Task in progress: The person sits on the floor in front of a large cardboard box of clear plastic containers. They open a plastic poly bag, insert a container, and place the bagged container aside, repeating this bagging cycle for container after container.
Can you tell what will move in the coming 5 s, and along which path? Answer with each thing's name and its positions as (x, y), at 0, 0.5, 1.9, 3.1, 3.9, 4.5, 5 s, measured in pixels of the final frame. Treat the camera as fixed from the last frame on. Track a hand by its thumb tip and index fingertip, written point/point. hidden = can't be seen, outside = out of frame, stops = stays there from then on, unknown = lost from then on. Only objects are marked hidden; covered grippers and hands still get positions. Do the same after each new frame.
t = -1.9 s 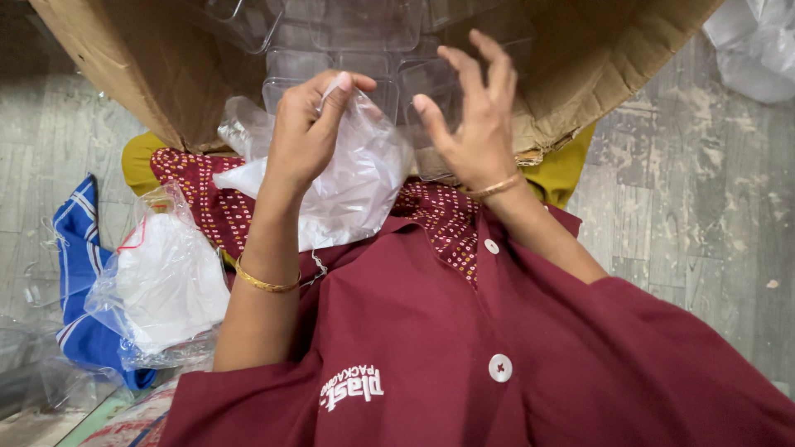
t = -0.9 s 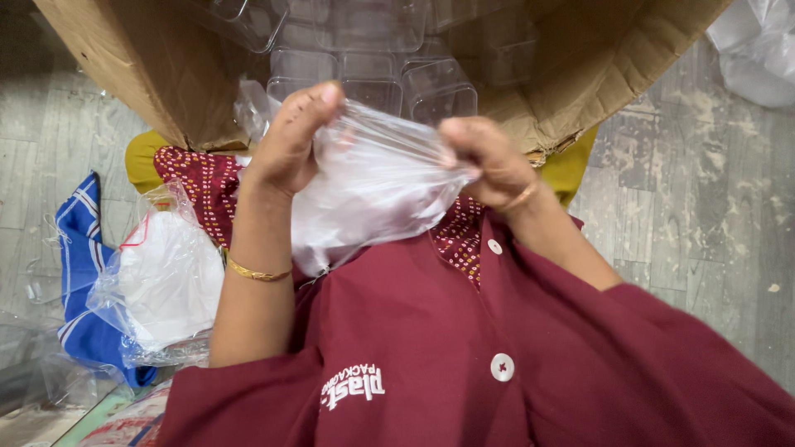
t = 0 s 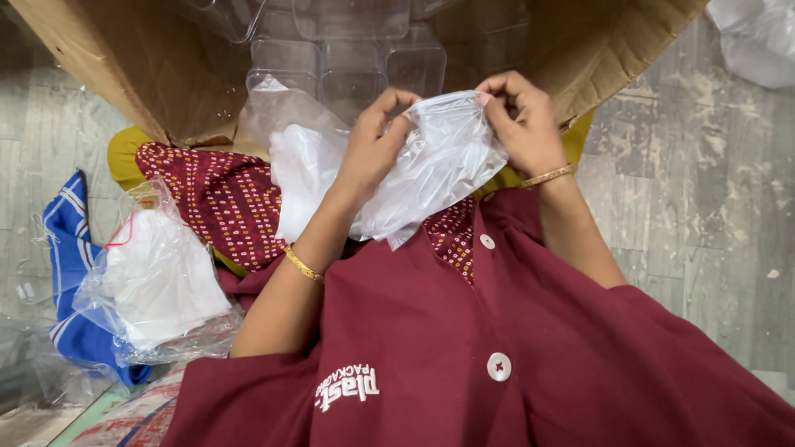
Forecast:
clear plastic container: hidden hidden hidden hidden hidden (369, 115) (438, 68)
translucent poly bag: (435, 159) (424, 144) hidden hidden hidden hidden hidden
translucent poly bag: hidden hidden (397, 149) (383, 153) (384, 167) (365, 175) (429, 168)
left hand: (410, 115)/(423, 105) (414, 153)/(413, 132) (373, 61)/(388, 56) (365, 70)/(354, 98) (331, 91)/(325, 109) (329, 85)/(316, 50) (395, 88)/(386, 22)
right hand: (483, 96)/(480, 95) (461, 117)/(459, 109) (620, 57)/(705, 15) (383, 77)/(384, 77) (476, 79)/(466, 94) (418, 112)/(402, 82) (499, 86)/(498, 69)

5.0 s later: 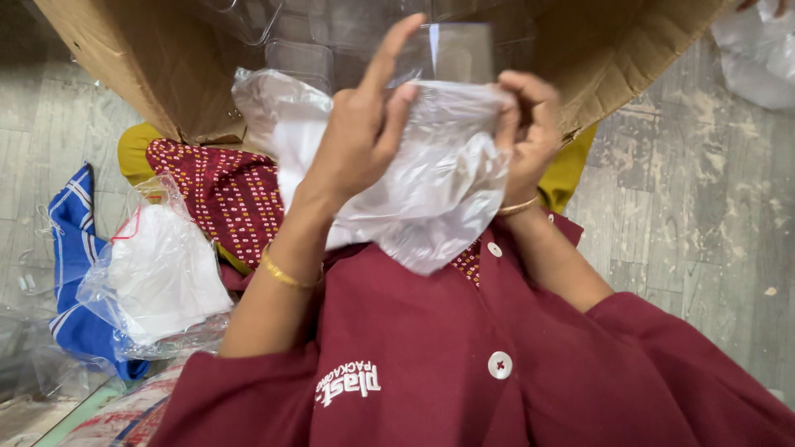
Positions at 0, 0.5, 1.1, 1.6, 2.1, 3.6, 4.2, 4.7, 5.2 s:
clear plastic container: (447, 77) (454, 103) (422, 192) (689, 203) hidden hidden hidden hidden hidden
clear plastic container: (431, 75) (431, 75) (431, 75) (431, 75) (431, 75) (441, 94) (439, 141) (455, 104) (617, 188)
translucent poly bag: (435, 174) (451, 131) (406, 179) (689, 200) hidden hidden hidden hidden hidden
translucent poly bag: hidden hidden hidden (405, 138) (405, 137) (427, 144) (437, 118) (435, 99) (613, 189)
left hand: (404, 94)/(398, 31) (405, 51)/(412, 45) (444, 24)/(439, 17) (413, 75)/(410, 31) (413, 75)/(433, 54) (396, 81)/(388, 43) (406, 162)/(405, 145) (429, 110)/(422, 81) (404, 85)/(421, 73)
right hand: (505, 97)/(506, 80) (471, 57)/(475, 44) (444, 127)/(430, 113) (741, 239)/(732, 237) (758, 59)/(739, 50) (479, 76)/(467, 52) (451, 132)/(452, 116) (478, 138)/(517, 59) (630, 191)/(618, 179)

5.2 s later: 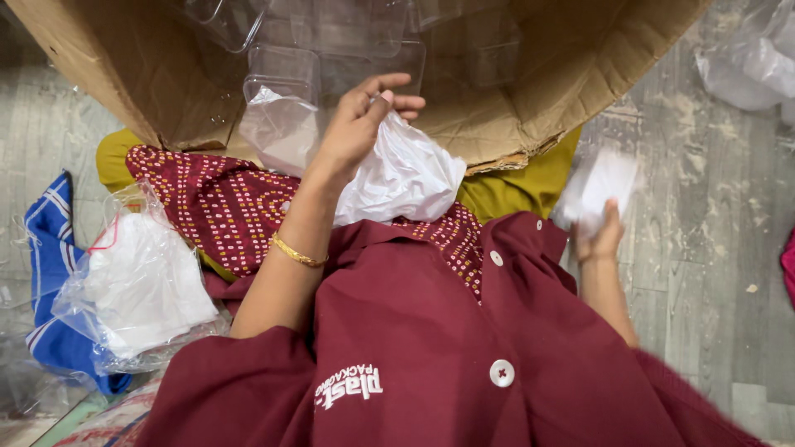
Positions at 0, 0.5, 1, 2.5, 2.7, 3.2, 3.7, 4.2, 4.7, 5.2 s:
clear plastic container: hidden hidden hidden hidden hidden hidden (352, 100) (384, 137) (409, 94) (602, 193)
translucent poly bag: (404, 168) (405, 164) (404, 149) (373, 149) (375, 153) (321, 155) (342, 154) (383, 118) (392, 85) (599, 193)
stack of white poly bags: (366, 201) (366, 201) (366, 201) (366, 201) (366, 201) (366, 201) (366, 201) (366, 201) (348, 192) (338, 225)
left hand: (390, 89)/(408, 77) (392, 84)/(413, 74) (407, 98)/(406, 88) (340, 84)/(345, 95) (347, 88)/(359, 104) (278, 107)/(273, 113) (310, 101)/(312, 86) (349, 145)/(348, 136) (376, 76)/(370, 59) (364, 87)/(372, 79)
right hand: (616, 192)/(603, 180) (570, 77)/(573, 65) (427, 118)/(433, 109) (392, 79)/(394, 78) (408, 60)/(401, 64) (369, 60)/(362, 55) (392, 80)/(379, 64) (390, 122)/(386, 94) (427, 141)/(460, 43) (630, 186)/(608, 185)

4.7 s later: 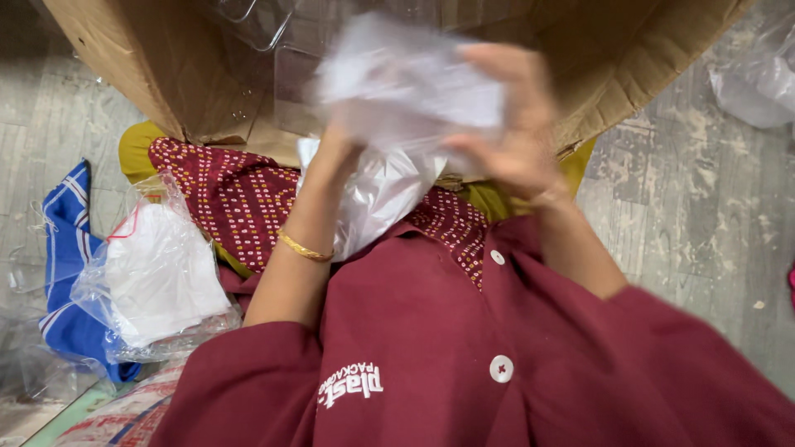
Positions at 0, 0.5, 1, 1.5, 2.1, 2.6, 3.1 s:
clear plastic container: (429, 99) (610, 204) hidden hidden hidden hidden hidden
clear plastic container: hidden hidden hidden hidden (405, 60) (447, 135) (424, 136)
translucent poly bag: (410, 89) (606, 204) hidden hidden hidden hidden hidden
translucent poly bag: hidden (371, 168) (376, 163) (394, 166) (373, 116) (422, 159) (409, 158)
stack of white poly bags: (366, 192) (352, 225) stops
left hand: (394, 80)/(388, 63) (381, 90)/(389, 82) (392, 80)/(395, 84) (385, 74)/(393, 101) (370, 1)/outside (418, 79)/(412, 49) (384, 110)/(394, 106)
right hand: (444, 146)/(482, 51) (638, 198)/(617, 196) (590, 67)/(604, 51) (427, 94)/(418, 105) (431, 52)/(422, 43) (488, 119)/(488, 103) (446, 111)/(443, 108)

